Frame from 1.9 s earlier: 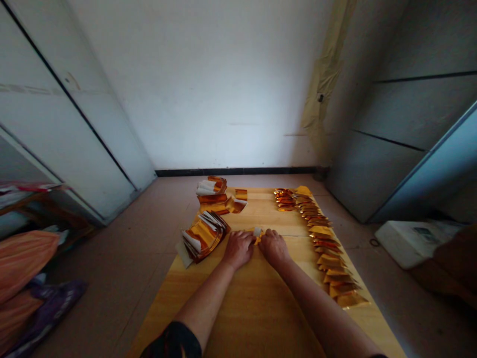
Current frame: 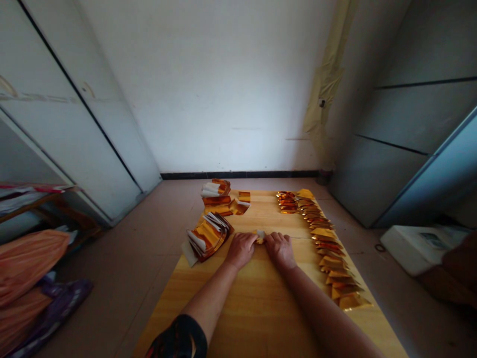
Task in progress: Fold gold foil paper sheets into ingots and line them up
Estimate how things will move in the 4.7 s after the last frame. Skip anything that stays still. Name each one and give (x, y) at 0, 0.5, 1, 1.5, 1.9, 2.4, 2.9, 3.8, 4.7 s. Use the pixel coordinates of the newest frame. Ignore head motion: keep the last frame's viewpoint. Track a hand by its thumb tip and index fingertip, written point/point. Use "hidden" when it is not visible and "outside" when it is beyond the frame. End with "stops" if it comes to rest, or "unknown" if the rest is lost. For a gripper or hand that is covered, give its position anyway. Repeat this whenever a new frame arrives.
left hand: (251, 245)/(260, 238) (251, 243)/(259, 238) (249, 238)/(255, 237) (249, 234)/(256, 228) (250, 233)/(257, 231) (253, 235)/(258, 236) (253, 235)/(257, 233) (250, 235)/(256, 234) (255, 235)/(256, 234)
right hand: (267, 240)/(266, 241) (267, 242)/(263, 239) (269, 235)/(267, 237) (270, 236)/(268, 236) (270, 236)/(269, 237) (268, 235)/(267, 236) (264, 236)/(267, 238) (270, 237)/(269, 236) (269, 233)/(267, 231)

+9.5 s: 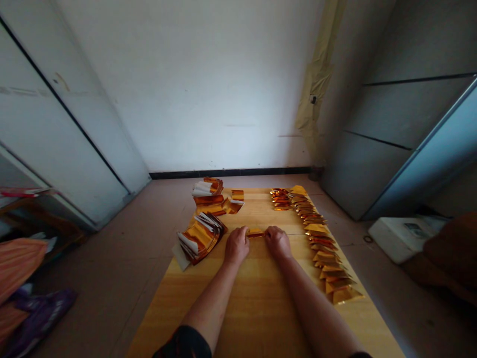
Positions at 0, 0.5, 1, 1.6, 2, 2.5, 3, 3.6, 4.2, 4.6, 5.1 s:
gold foil paper ingot: (256, 233) (287, 214) stops
left hand: (243, 237)/(248, 228) (243, 238)/(247, 227) (243, 239)/(247, 229) (243, 240)/(248, 230) (244, 240)/(249, 234) (223, 248)/(227, 245) (214, 242)/(207, 232) (210, 238)/(209, 240) (192, 256)/(204, 242) (208, 248)/(206, 240) (206, 240)/(206, 246)
right hand: (268, 234)/(265, 236) (297, 215)/(295, 216) (296, 212)/(295, 214) (296, 211)/(296, 211) (255, 217)/(250, 216) (263, 226)/(259, 227) (265, 234)/(264, 239) stops

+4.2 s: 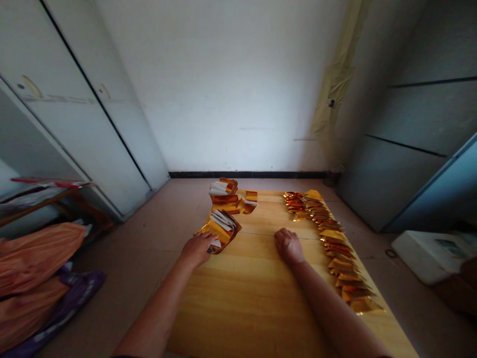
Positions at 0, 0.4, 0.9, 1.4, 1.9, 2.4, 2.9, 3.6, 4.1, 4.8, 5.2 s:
white-backed gold foil sheet: hidden hidden hidden (217, 229) (228, 228) (228, 221) (237, 219) (266, 245) (262, 248) (267, 238) (264, 243)
left hand: (208, 250)/(219, 238) (223, 244)/(221, 236) (222, 236)/(221, 242) (222, 240)/(222, 246) (219, 230)/(220, 232) (217, 226)/(221, 226) (226, 230)/(231, 227) (258, 258)/(264, 257) (260, 262)/(269, 255) (261, 238)/(253, 229) (260, 249)/(250, 233)
right hand: (277, 237)/(277, 240) (278, 237)/(277, 240) (277, 236)/(277, 240) (277, 237)/(277, 240) (277, 237)/(277, 240) (290, 231)/(291, 232) (286, 223)/(292, 220) (287, 223)/(293, 217) (288, 241)/(282, 236) (280, 241)/(279, 230) (277, 234)/(282, 221)

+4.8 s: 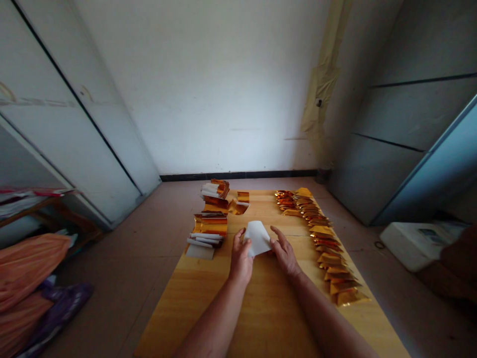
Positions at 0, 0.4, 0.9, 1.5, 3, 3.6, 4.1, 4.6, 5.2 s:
white-backed gold foil sheet: (257, 238) (255, 243) (255, 248) (258, 256) (259, 257) (260, 253) (257, 252) stops
left hand: (251, 237)/(244, 229) (250, 249)/(241, 233) (249, 262)/(249, 246) (248, 274)/(255, 261) (258, 261)/(259, 254) (256, 258)/(260, 254) (246, 254)/(251, 238) (241, 255)/(250, 240) (248, 252)/(254, 246)
right hand: (270, 239)/(269, 228) (268, 233)/(272, 220) (262, 233)/(257, 218) (264, 237)/(259, 229) (266, 268)/(263, 268) (271, 254)/(267, 257) (265, 243)/(268, 247) stops

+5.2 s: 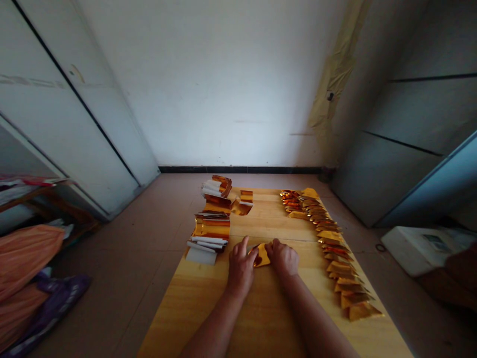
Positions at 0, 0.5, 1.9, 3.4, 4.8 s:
left hand: (252, 256)/(258, 250) (255, 259)/(260, 258) (254, 266)/(255, 258) (255, 265)/(258, 255) (250, 247)/(247, 251)
right hand: (269, 244)/(273, 249) (270, 245)/(270, 247) (266, 266)/(266, 250) (276, 258)/(269, 256) (270, 246)/(271, 249)

